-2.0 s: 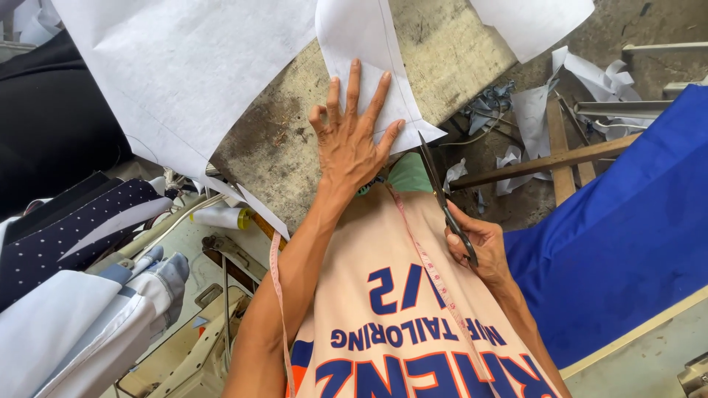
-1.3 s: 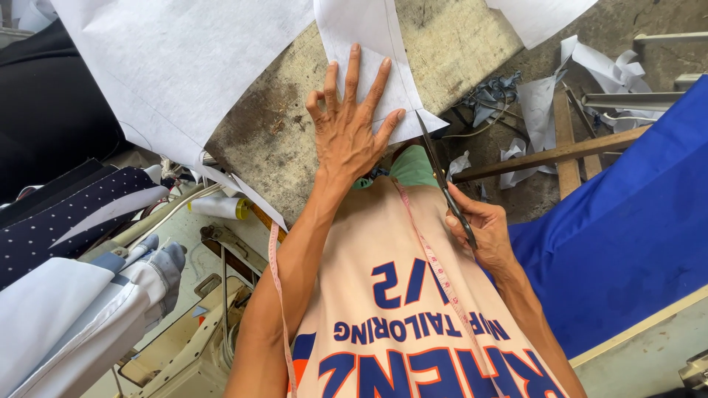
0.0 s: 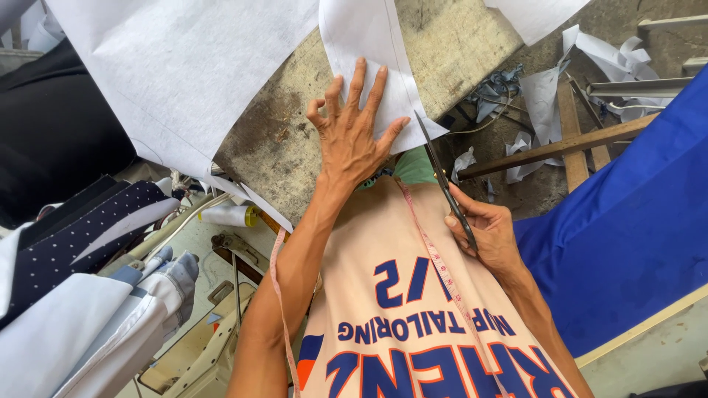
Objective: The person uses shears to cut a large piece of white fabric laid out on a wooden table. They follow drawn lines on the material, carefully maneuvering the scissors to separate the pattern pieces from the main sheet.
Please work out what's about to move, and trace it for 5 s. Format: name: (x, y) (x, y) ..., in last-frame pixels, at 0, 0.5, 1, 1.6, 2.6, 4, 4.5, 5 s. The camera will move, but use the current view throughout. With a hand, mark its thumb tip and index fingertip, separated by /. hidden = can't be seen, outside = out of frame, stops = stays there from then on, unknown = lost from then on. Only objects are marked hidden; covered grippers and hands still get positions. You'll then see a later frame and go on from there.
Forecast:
black tailor's shears: (441, 177) (441, 179) (440, 173) (444, 171) (440, 171) (435, 172) (433, 168) (432, 165)
narrow white fabric pattern piece: (362, 33) (379, 20) (379, 20) (368, 32) (360, 49) (357, 58) (357, 59) (361, 64)
large white fabric sheet: (188, 53) (189, 34) (177, 11) (198, 55) stops
left hand: (408, 119)/(384, 69) outside outside (399, 119)/(356, 27) (404, 135)/(359, 45) (406, 149)/(361, 56) (408, 150)/(363, 58) (410, 157)/(367, 64)
right hand: (446, 221)/(449, 184) (447, 227)/(451, 193) (447, 218)/(447, 180) (453, 214)/(452, 179) (446, 216)/(447, 181) (438, 215)/(442, 177) (435, 212)/(440, 175) (432, 208)/(437, 171)

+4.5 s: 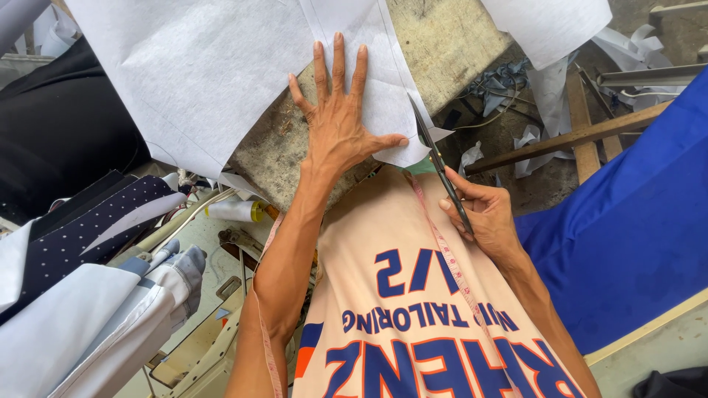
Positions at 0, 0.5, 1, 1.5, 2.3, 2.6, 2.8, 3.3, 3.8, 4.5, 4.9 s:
black tailor's shears: (438, 160) (437, 157) (436, 155) (434, 158) (443, 162) (439, 158) (443, 156) (446, 188) (448, 201) (436, 176) (435, 169)
narrow white fabric pattern piece: (358, 50) (362, 55) (363, 58) (362, 60) (367, 40) (367, 40) (378, 41) (372, 76) (371, 84) stops
large white fabric sheet: (197, 53) (197, 53) (197, 53) (197, 53) outside outside stops
left hand: (412, 143)/(365, 49) (415, 149)/(369, 56) (414, 156)/(373, 62) (414, 159)/(376, 68) outside outside (389, 54)/outside (407, 128)/(377, 70) (413, 136)/(377, 69) stops
right hand: (441, 204)/(445, 167) (437, 201)/(442, 163) (436, 197)/(441, 161) (435, 196)/(439, 159) (443, 195)/(449, 160) (440, 196)/(443, 162) (439, 197)/(443, 166) (454, 235)/(456, 200) (446, 232)/(451, 197) (440, 220)/(446, 187) (439, 213)/(444, 180)

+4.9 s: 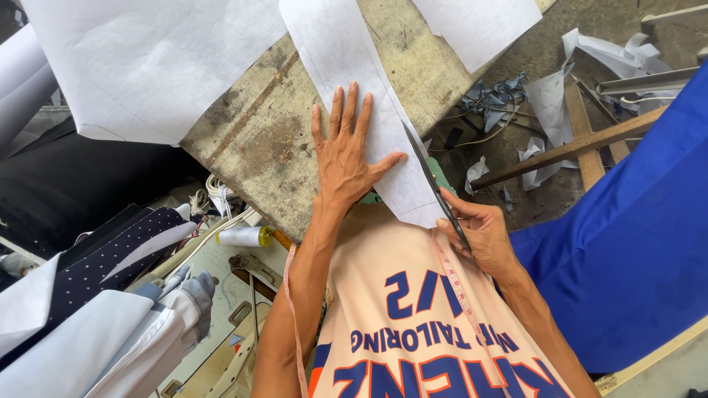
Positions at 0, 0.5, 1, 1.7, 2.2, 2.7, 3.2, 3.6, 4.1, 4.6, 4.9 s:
black tailor's shears: (433, 184) (428, 174) (423, 160) (419, 149) (414, 142) (410, 136) (404, 124) (402, 117) (428, 148) (440, 177) (441, 174)
narrow white fabric pattern piece: (362, 107) (362, 106) (363, 106) (363, 107) (363, 107) (362, 106) (362, 106) (362, 106) (378, 127) (385, 145) (388, 145)
left hand: (411, 156)/(371, 95) (411, 156)/(372, 95) (411, 159)/(373, 97) (411, 159)/(372, 99) (412, 162)/(375, 101) (411, 163)/(374, 103) (410, 163)/(375, 103) (409, 162)/(375, 103) (424, 177)/(397, 138) (399, 143)/(370, 98) (396, 141)/(371, 95)
right hand: (440, 225)/(443, 193) (435, 214)/(439, 181) (430, 204)/(434, 172) (423, 191)/(428, 156) (416, 185)/(422, 150) (410, 179)/(418, 144) (405, 166)/(413, 131) (404, 157)/(411, 124) (436, 187)/(439, 152) (456, 222)/(453, 188) (458, 212)/(450, 179)

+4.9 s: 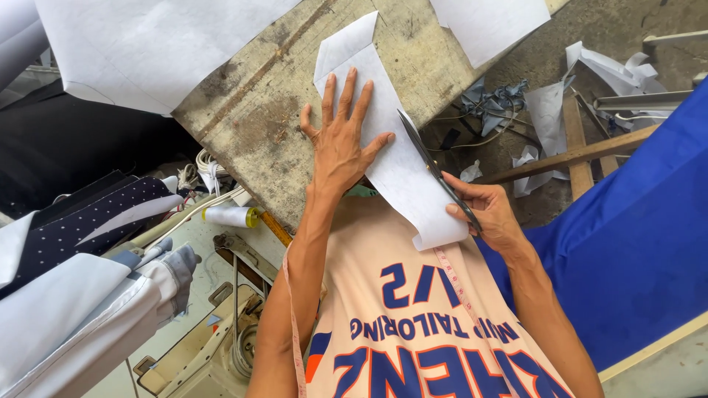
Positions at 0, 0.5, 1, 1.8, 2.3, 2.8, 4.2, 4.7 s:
black tailor's shears: (435, 169) (440, 173) (440, 173) (429, 163) (426, 159) (424, 155) (409, 133) (413, 143)
right hand: (447, 208)/(443, 176) (465, 212)/(452, 183) (462, 216)/(452, 183) (450, 215)/(439, 179) (436, 204)/(437, 174) (434, 201)/(435, 170) (419, 186)/(423, 153) (420, 181)/(421, 151)

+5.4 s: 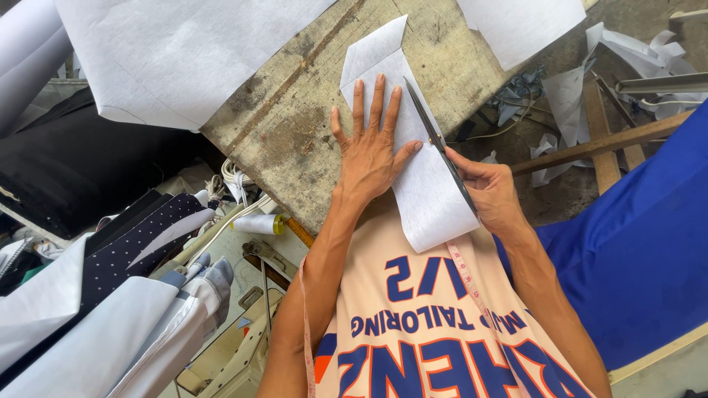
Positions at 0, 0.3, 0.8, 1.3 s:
black tailor's shears: (438, 144) (438, 141) (433, 134) (430, 130)
right hand: (446, 182)/(446, 151) (445, 180)/(446, 148) (441, 174)/(442, 139) (436, 168)/(438, 138)

